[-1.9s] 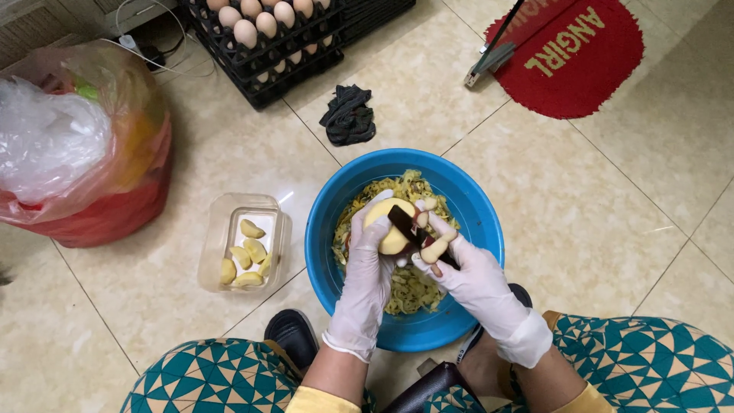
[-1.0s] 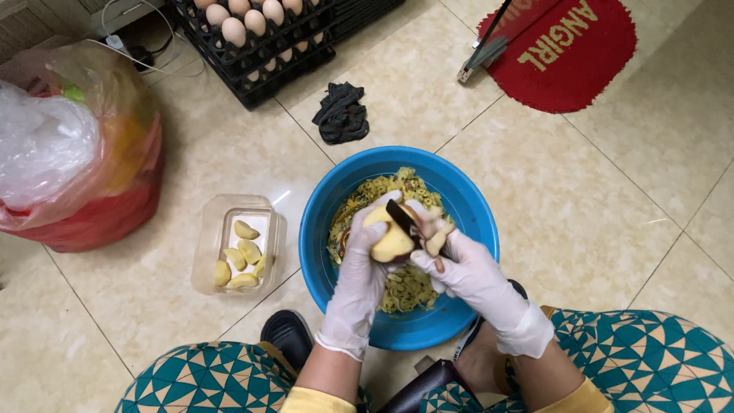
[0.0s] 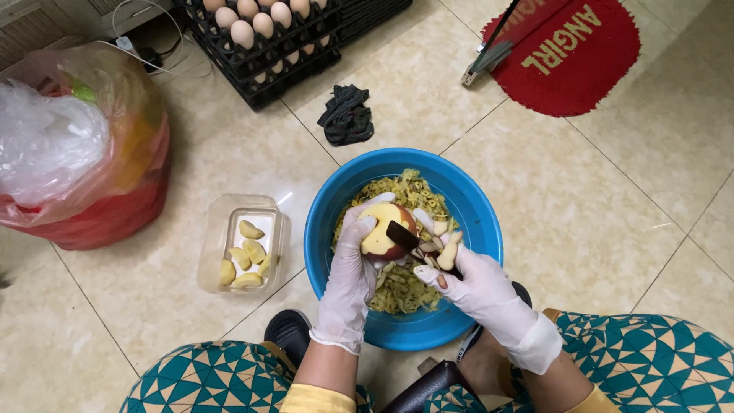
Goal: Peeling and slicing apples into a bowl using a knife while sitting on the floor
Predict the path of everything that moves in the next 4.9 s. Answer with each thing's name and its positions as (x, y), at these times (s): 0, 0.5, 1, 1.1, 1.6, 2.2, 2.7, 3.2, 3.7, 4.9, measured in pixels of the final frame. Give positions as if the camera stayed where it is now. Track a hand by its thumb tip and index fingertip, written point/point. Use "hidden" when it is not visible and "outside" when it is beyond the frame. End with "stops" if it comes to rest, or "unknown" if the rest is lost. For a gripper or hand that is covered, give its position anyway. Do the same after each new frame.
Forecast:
partly peeled red apple: (388, 232) (395, 243) (399, 230) (396, 225) (391, 217) (396, 222) (410, 235) (412, 244) (395, 230) (397, 240)
dark-bladed knife: (427, 254) (424, 249) (426, 240) (423, 244) (425, 244) (429, 237) (448, 244) (450, 249) (431, 252) (433, 252)
left hand: (375, 217)/(383, 202) (389, 217)/(400, 204) (407, 231)/(396, 201) (404, 228)/(390, 195) (408, 232)/(374, 191) (411, 240)/(380, 194) (419, 256)/(397, 207) (405, 259)/(406, 207) (381, 240)/(387, 196) (383, 248)/(393, 203)
right hand: (426, 269)/(438, 225) (424, 268)/(422, 235) (426, 254)/(435, 221) (419, 262)/(433, 216) (421, 257)/(434, 205) (420, 248)/(427, 212) (431, 238)/(427, 233) (434, 240)/(433, 209) (426, 257)/(431, 204) (421, 261)/(417, 217)

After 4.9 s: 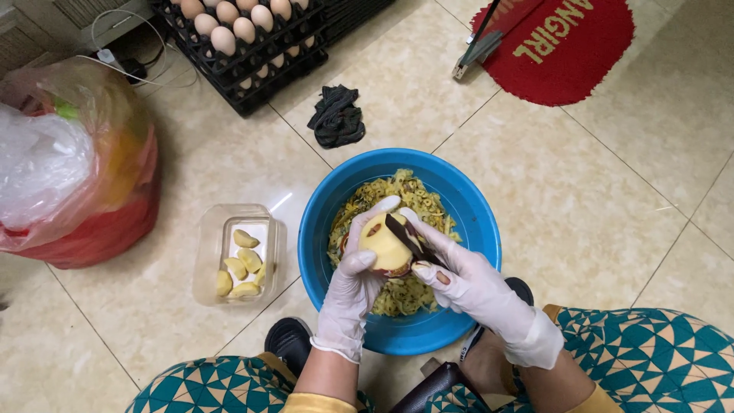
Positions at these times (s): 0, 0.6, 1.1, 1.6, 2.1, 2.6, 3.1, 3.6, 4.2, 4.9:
partly peeled red apple: (388, 244) (390, 232) (386, 236) (393, 245) (385, 235) (387, 238) (389, 242) (386, 238) (373, 239) (368, 245)
dark-bladed knife: (424, 255) (420, 246) (419, 239) (423, 239) (416, 259) (421, 255) (425, 244) (419, 237) (405, 246) (430, 271)
left hand: (372, 254)/(382, 206) (386, 239)/(380, 200) (383, 242)/(376, 201) (381, 254)/(388, 206) (371, 228)/(379, 206) (373, 233)/(382, 205) (376, 243)/(384, 207) (367, 235)/(382, 200) (358, 220)/(368, 205) (345, 229)/(363, 204)
right hand: (412, 265)/(408, 219) (406, 262)/(413, 205) (404, 251)/(408, 199) (407, 250)/(407, 208) (403, 275)/(413, 210) (403, 266)/(410, 201) (409, 256)/(411, 209) (402, 251)/(402, 208) (387, 260)/(388, 206) (413, 238)/(409, 210)

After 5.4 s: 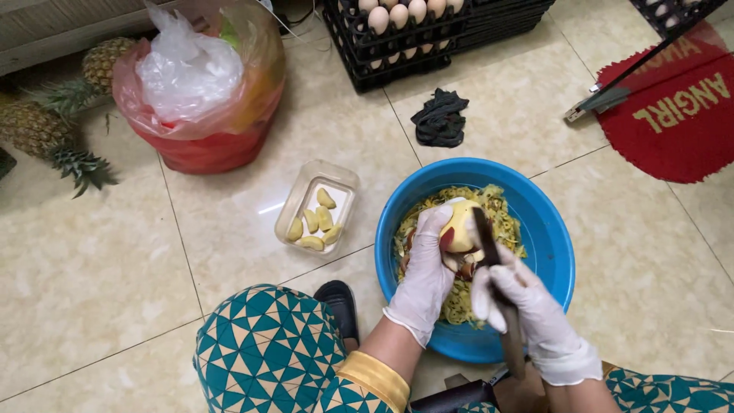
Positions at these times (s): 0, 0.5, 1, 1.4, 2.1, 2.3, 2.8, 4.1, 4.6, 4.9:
partly peeled red apple: (462, 229) (463, 234) (474, 251) (480, 262) (498, 241) (500, 240) (511, 246) (500, 239) stops
dark-bladed knife: (497, 275) (537, 298) (511, 282) (514, 268) (523, 272) (528, 273) (533, 273) (530, 266) (530, 264) (531, 257)
left hand: (445, 210)/(453, 202) (443, 212)/(466, 196) (466, 233)/(486, 212) (471, 244)/(486, 226) (504, 246)/(493, 205) (507, 251)/(496, 203) (516, 262)/(512, 212) (509, 253)/(502, 200) (504, 255)/(500, 200) (504, 257)/(504, 202)
right hand: (494, 269)/(469, 235) (520, 268)/(532, 207) (496, 290)/(508, 226) (499, 284)/(505, 237) (510, 287)/(533, 228) (514, 286)/(534, 228) (514, 272)/(528, 226) (513, 277)/(537, 221) (513, 272)/(529, 225) (507, 264)/(517, 223)

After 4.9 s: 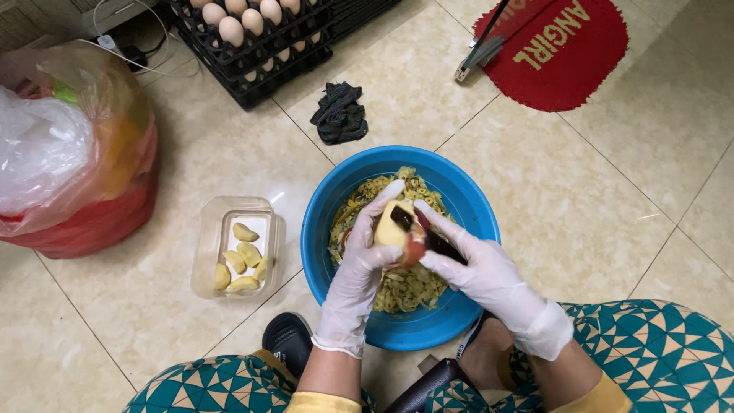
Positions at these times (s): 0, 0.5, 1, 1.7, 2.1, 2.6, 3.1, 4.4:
partly peeled red apple: (398, 231) (389, 227) (392, 231) (393, 230) (399, 239) (400, 230) (403, 247) (391, 223)
dark-bladed knife: (434, 240) (424, 250) (432, 246) (424, 245) (429, 235) (429, 248) (430, 230) (451, 272)
left hand: (405, 252)/(394, 194) (392, 239)/(383, 189) (400, 247)/(385, 191) (392, 235)/(372, 179) (406, 252)/(379, 176) (402, 242)/(387, 192) (404, 265)/(398, 210) (376, 224)/(383, 196)
right hand: (413, 255)/(414, 209) (411, 269)/(417, 205) (419, 264)/(420, 210) (411, 260)/(417, 200) (416, 250)/(413, 203) (415, 263)/(425, 202) (414, 254)/(416, 207) (427, 238)/(422, 238)

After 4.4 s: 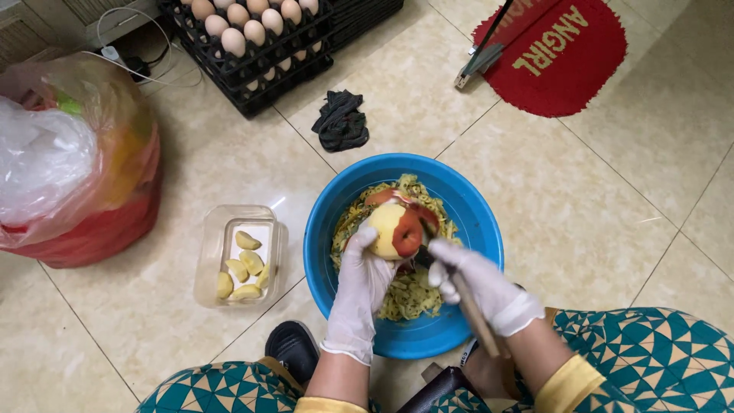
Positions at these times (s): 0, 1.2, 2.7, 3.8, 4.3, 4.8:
partly peeled red apple: (393, 231) (402, 239) (400, 231) (413, 251) (388, 233) (389, 232)
dark-bladed knife: (454, 279) (432, 249) (437, 265) (467, 219) (420, 261) (422, 248)
left hand: (378, 231)/(386, 203) (408, 252)/(371, 185) (399, 254)/(348, 176) (385, 261)/(378, 184) (376, 236)/(379, 196) (389, 247)/(356, 182)
right hand: (430, 245)/(425, 245) (422, 267)/(432, 210) (430, 284)/(435, 219) (432, 226)/(459, 170) (416, 278)/(423, 220) (412, 261)/(422, 209)

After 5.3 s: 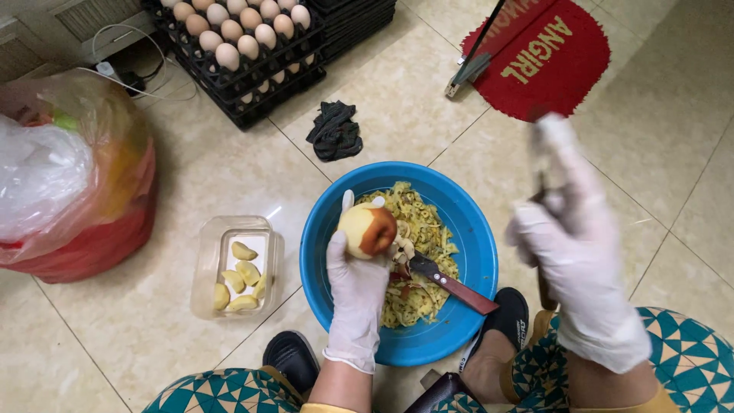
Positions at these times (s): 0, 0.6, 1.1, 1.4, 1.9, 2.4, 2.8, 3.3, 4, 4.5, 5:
partly peeled red apple: (367, 231) (390, 232) (386, 235) (384, 238) (384, 239) (395, 241) (383, 234) (384, 239) (372, 228) stops
dark-bladed knife: (541, 212) (417, 252) (418, 250) (425, 250) (425, 254) (426, 238) (427, 255) (422, 242) (412, 266) (409, 250) (410, 247)
left hand: (345, 234)/(349, 196) (395, 246)/(371, 199) (387, 250)/(368, 202) (386, 255)/(371, 201) (382, 262)/(372, 199) (389, 250)/(382, 194) (385, 251)/(372, 199) (383, 265)/(373, 200) (353, 228)/(362, 202) (365, 233)/(359, 210) (361, 232)/(358, 201)
right hand: (508, 211)/(542, 126) (407, 271)/(414, 206) (408, 262)/(411, 205) (410, 266)/(405, 215) (412, 274)/(406, 221) (414, 259)/(410, 209) (413, 271)/(410, 213) (407, 259)/(406, 213) (405, 285)/(410, 222) (400, 270)/(403, 207) (397, 261)/(400, 208)

